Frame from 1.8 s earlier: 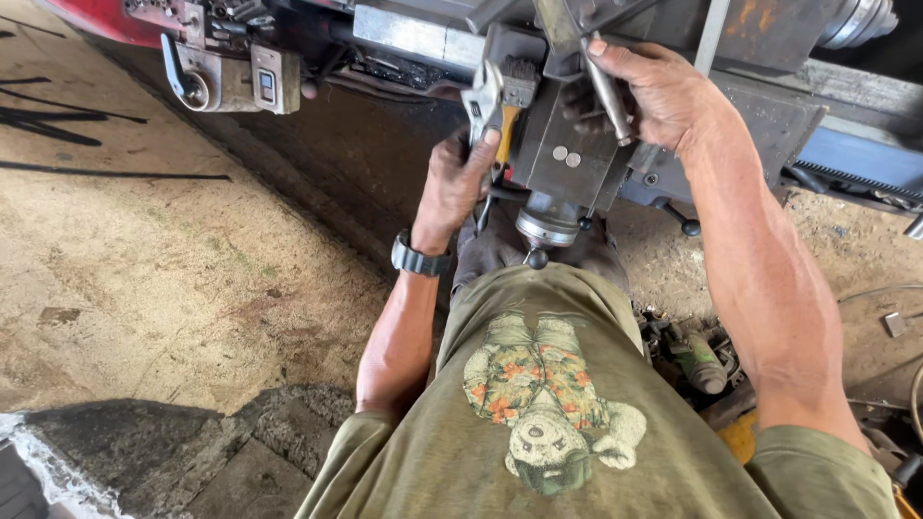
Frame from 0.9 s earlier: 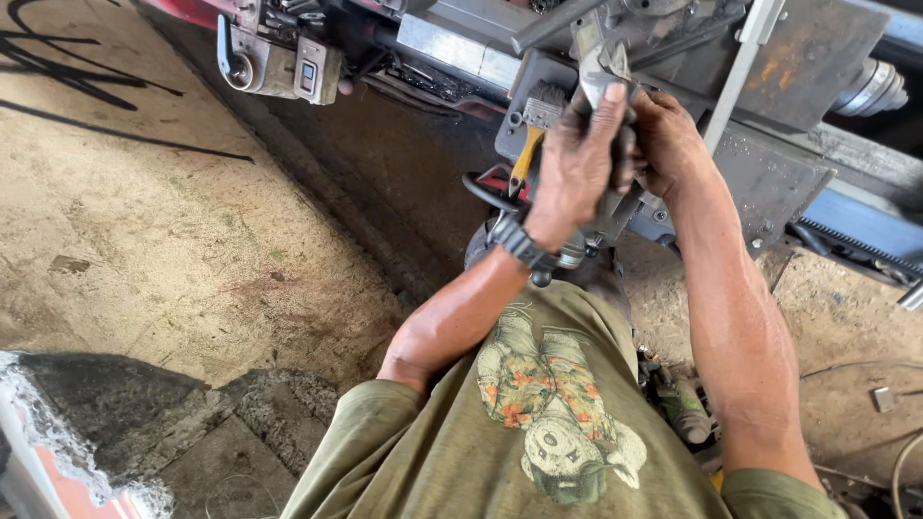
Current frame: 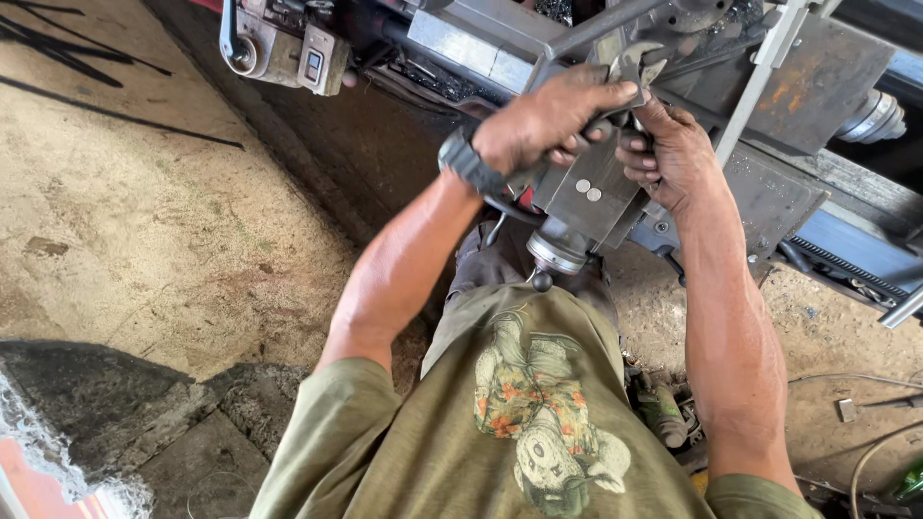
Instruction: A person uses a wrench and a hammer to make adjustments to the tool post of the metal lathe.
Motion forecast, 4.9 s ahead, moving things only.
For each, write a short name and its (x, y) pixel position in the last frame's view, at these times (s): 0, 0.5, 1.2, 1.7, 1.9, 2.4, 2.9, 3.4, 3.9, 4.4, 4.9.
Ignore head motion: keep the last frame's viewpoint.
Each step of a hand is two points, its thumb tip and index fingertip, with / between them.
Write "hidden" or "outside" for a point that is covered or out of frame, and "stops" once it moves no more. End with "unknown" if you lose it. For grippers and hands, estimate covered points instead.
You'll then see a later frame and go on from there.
adjustable wrench: (603, 98) (569, 77) (625, 115) (601, 111) (609, 96) (674, 113) (617, 101) (572, 46) (566, 29) (556, 11) (548, 4)
left hand: (639, 95)/(631, 122) (597, 66)/(583, 106) (660, 15)/(655, 49) (656, 58)/(650, 91) (661, 40)/(656, 75) (709, 37)/(726, 98) (662, 27)/(652, 85) (570, 78)/(588, 81) (538, 87)/(521, 63) (509, 55)/(518, 15) (476, 37)/outside
right hand: (643, 101)/(636, 129) (643, 93)/(642, 125) (647, 111)/(662, 138) (658, 108)/(652, 144) (687, 120)/(672, 140) (694, 102)/(656, 97) (668, 140)/(675, 138) (644, 99)/(633, 132) (635, 89)/(621, 125) stops

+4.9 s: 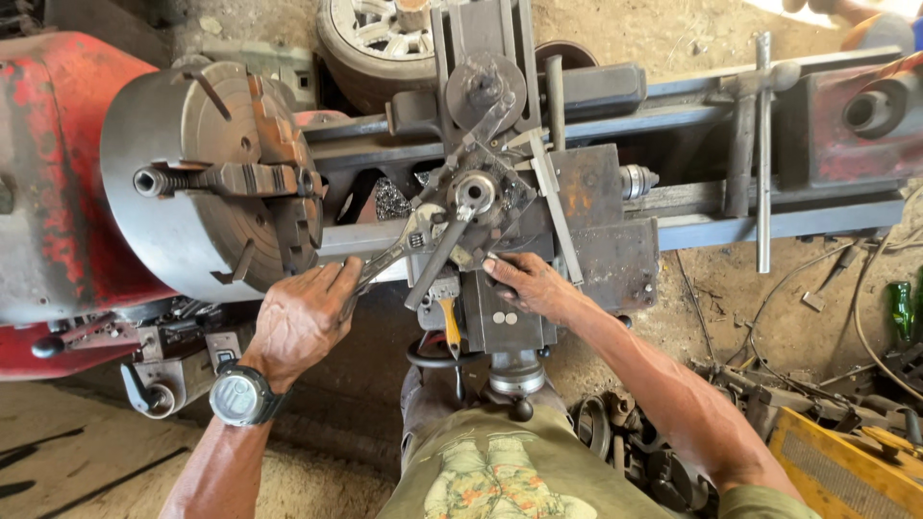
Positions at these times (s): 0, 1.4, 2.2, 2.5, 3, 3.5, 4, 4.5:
adjustable wrench: (387, 258) (561, 279) (539, 222) (540, 227) (564, 249) (533, 298) (519, 322) (508, 315)
left hand: (350, 308)/(360, 274) (514, 392)/(511, 379) (464, 402)/(466, 390) (511, 341)/(519, 329) (505, 253)/(531, 275) (544, 254)/(537, 253) (544, 262)/(526, 221) (518, 253)/(525, 232)
right hand: (484, 269)/(495, 294) (514, 275)/(534, 257) (516, 249)/(551, 253) (507, 252)/(574, 248) (559, 273)/(579, 287) (521, 303)/(528, 311) (500, 316)/(505, 326) (496, 320)/(499, 321)

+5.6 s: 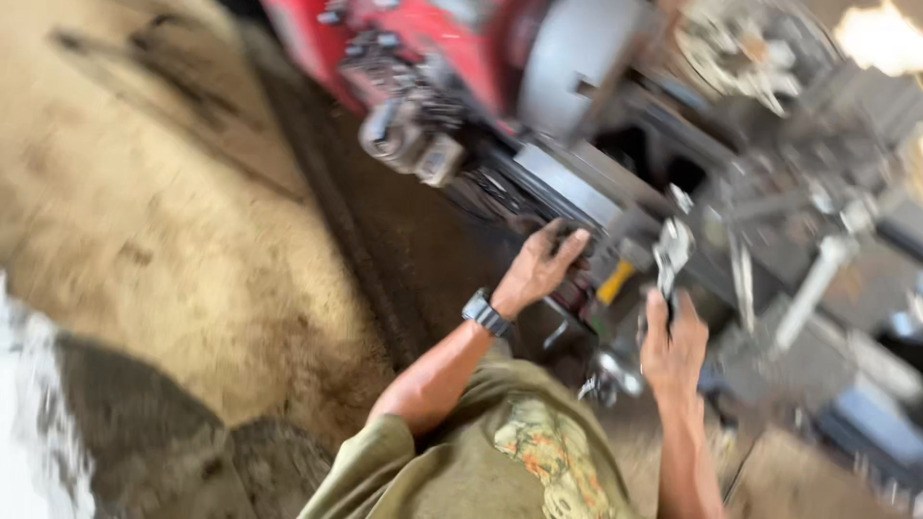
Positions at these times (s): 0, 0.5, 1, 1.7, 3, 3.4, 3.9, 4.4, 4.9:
adjustable wrench: (668, 277) (603, 275) (684, 204) (706, 222) (688, 214) (649, 244) (731, 204) (749, 257) (768, 253)
left hand: (591, 234)/(586, 241) (530, 197)/(534, 193) (661, 193)/(657, 210) (716, 236)/(723, 211) (661, 245)/(704, 211) (665, 255)/(653, 260) (663, 191)/(703, 198) (720, 275)/(746, 248) (762, 283)/(765, 271)
right hand: (659, 297)/(658, 318) (608, 251)/(602, 255) (739, 184)/(713, 196) (747, 208)/(720, 212) (687, 171)/(664, 186) (678, 263)/(658, 271) (791, 422)/(761, 412) (783, 426)/(753, 418) (766, 416)/(742, 405)

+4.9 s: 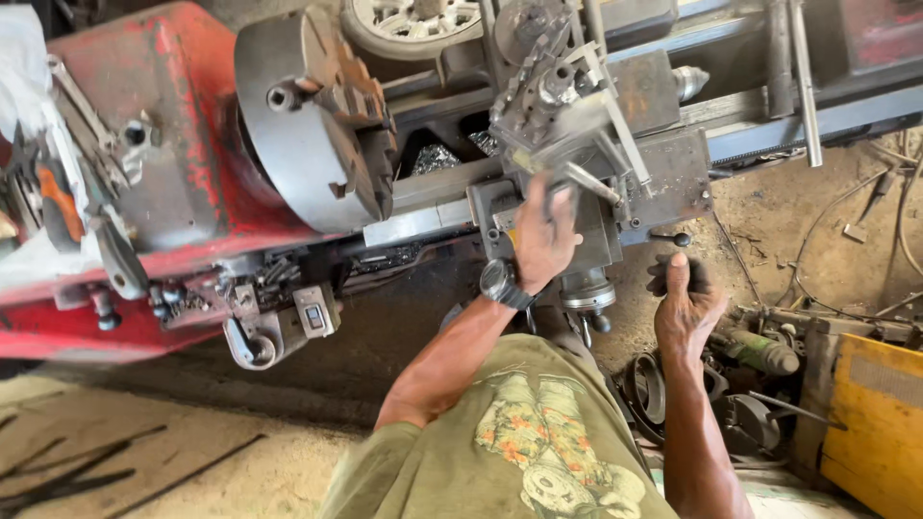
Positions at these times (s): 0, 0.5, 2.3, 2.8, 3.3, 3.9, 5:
adjustable wrench: (565, 156) (639, 95) (676, 208) stops
tool post with handle and boring bar: (548, 104) (548, 104) (526, 134) (526, 158) (493, 107) (568, 106) hidden
vernier caliper: (616, 118) (616, 118) (662, 155) (675, 187) (690, 224) (648, 117) hidden
left hand: (581, 198)/(574, 183) (631, 160)/(626, 160) (610, 167)/(635, 189) (564, 203)/(596, 223) (460, 135)/(484, 149) (454, 103)/(448, 122) (504, 298)/(500, 289)
right hand: (681, 263)/(663, 268) (682, 278)/(656, 284) (687, 142)/(694, 130) (471, 429)/(427, 437) (736, 239)/(739, 239) (685, 165)/(673, 170) (681, 247)/(682, 241)

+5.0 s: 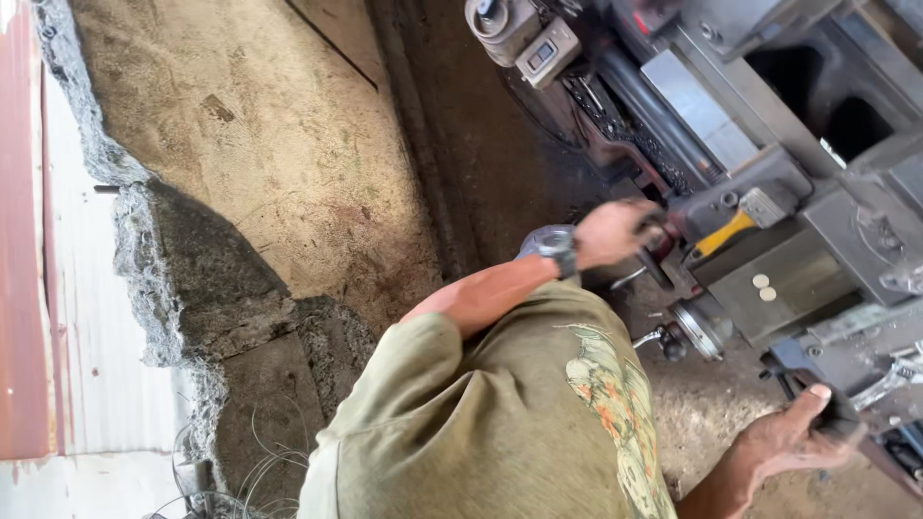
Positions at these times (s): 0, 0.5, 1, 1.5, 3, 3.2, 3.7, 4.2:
left hand: (660, 235)/(664, 228) outside/(458, 6) outside outside outside/(458, 4) outside outside outside
right hand: (824, 402)/(832, 402) (790, 136)/(765, 185) (594, 97)/(609, 117) (570, 67)/(580, 83) (563, 216)/(569, 233) (571, 213)/(576, 234) (573, 198)/(570, 232) (564, 177)/(567, 196)

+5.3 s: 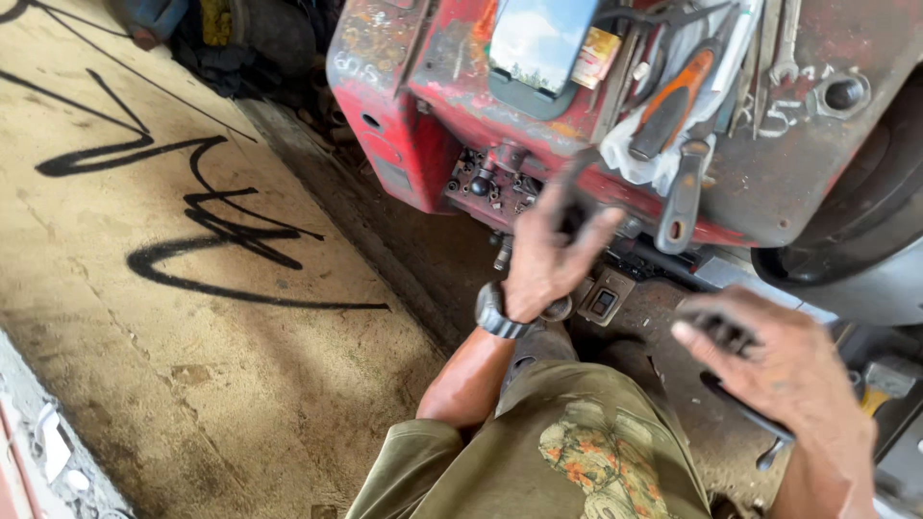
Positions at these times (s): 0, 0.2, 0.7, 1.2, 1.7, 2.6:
left hand: (619, 223)/(594, 159) (567, 231)/(562, 225) (505, 231)/(506, 228) (503, 244)/(504, 257) (593, 343)/(582, 339) outside/(892, 503)
right hand: (681, 349)/(684, 326) (694, 302)/(705, 287) (650, 358)/(657, 355) (675, 387)/(690, 395) (807, 480)/(814, 478) outside

